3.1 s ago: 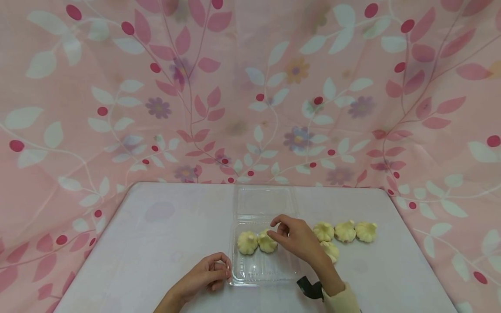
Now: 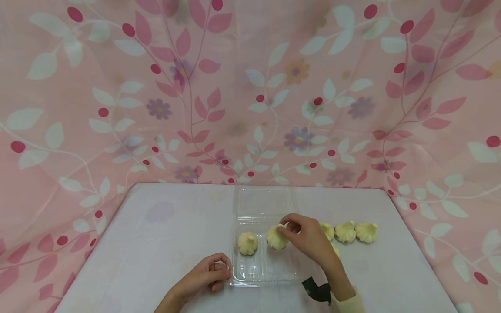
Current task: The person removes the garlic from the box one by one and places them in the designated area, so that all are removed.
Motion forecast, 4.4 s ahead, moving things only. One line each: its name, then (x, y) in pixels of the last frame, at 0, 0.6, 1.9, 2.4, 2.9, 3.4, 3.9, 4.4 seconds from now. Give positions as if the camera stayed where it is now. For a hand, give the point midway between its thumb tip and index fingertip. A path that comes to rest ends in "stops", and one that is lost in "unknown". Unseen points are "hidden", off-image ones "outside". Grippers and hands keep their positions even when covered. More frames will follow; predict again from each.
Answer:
garlic bulb: (277, 237) (287, 233) (315, 229) (325, 231) (335, 234) (343, 236) (349, 242) (350, 247)
right hand: (278, 231) (289, 225) (319, 222) (330, 223) (340, 224) (348, 227) (354, 231) (355, 237)

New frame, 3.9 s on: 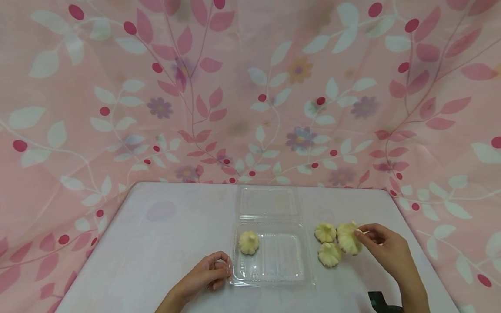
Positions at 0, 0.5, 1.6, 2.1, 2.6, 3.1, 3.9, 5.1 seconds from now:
garlic bulb: (351, 243) (352, 248) (352, 254) stops
right hand: (356, 232) (357, 238) (356, 245) (355, 245) (356, 243) (354, 239) (342, 235) (325, 230)

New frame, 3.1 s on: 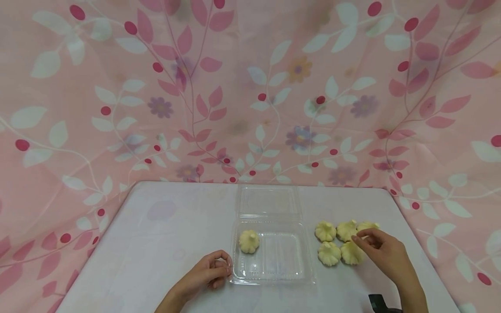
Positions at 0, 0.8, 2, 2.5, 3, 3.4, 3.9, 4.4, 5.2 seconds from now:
right hand: (354, 238) (342, 234) (324, 229) (315, 226) (305, 225) (296, 226) (286, 228) (277, 228) (264, 228)

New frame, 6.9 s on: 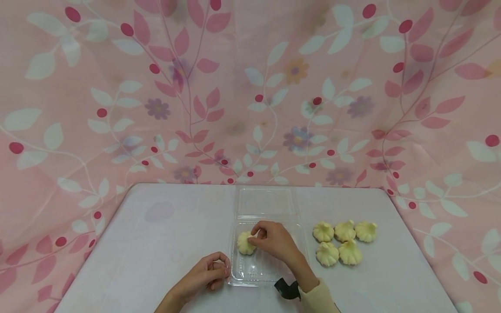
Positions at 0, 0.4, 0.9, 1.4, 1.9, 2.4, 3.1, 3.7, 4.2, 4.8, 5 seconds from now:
garlic bulb: (247, 243) (247, 243) (248, 245) (249, 244) (253, 238) (265, 233) (282, 227) (299, 225) (315, 225) (329, 225) (334, 225)
right hand: (249, 240) (249, 241) (248, 240) (249, 238) (255, 234) (265, 228) (285, 222) (304, 219) (321, 218) (339, 217) (344, 217)

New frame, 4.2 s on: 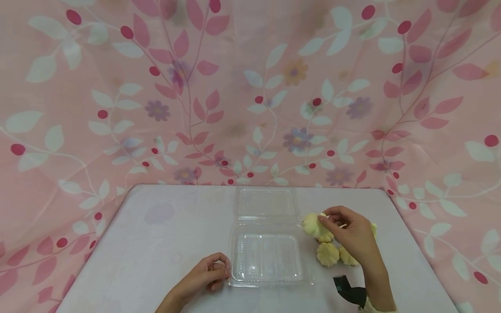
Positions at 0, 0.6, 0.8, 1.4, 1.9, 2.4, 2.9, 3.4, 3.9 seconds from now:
garlic bulb: (315, 225) (329, 225) (334, 226) (349, 228) (361, 231) (372, 238) (376, 243) (376, 249) (375, 253)
right hand: (320, 219) (339, 218) (344, 218) (361, 219) (372, 224) (383, 231) (388, 236) (387, 242) (385, 245)

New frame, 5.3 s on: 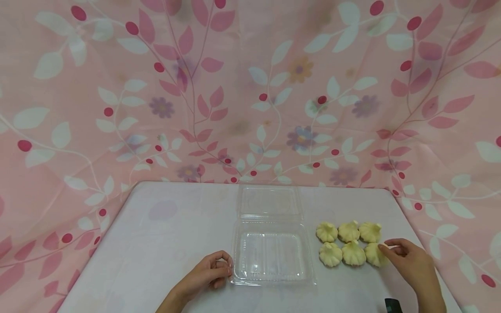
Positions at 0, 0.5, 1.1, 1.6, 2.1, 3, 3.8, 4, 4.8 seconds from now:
left hand: (229, 271) (229, 272) (229, 271) (225, 253) (224, 231) (235, 213) (237, 213) (236, 213) (235, 209)
right hand: (384, 247) (387, 246) (384, 242) (359, 229) (326, 216) (302, 218) (300, 221) (300, 220) (302, 213)

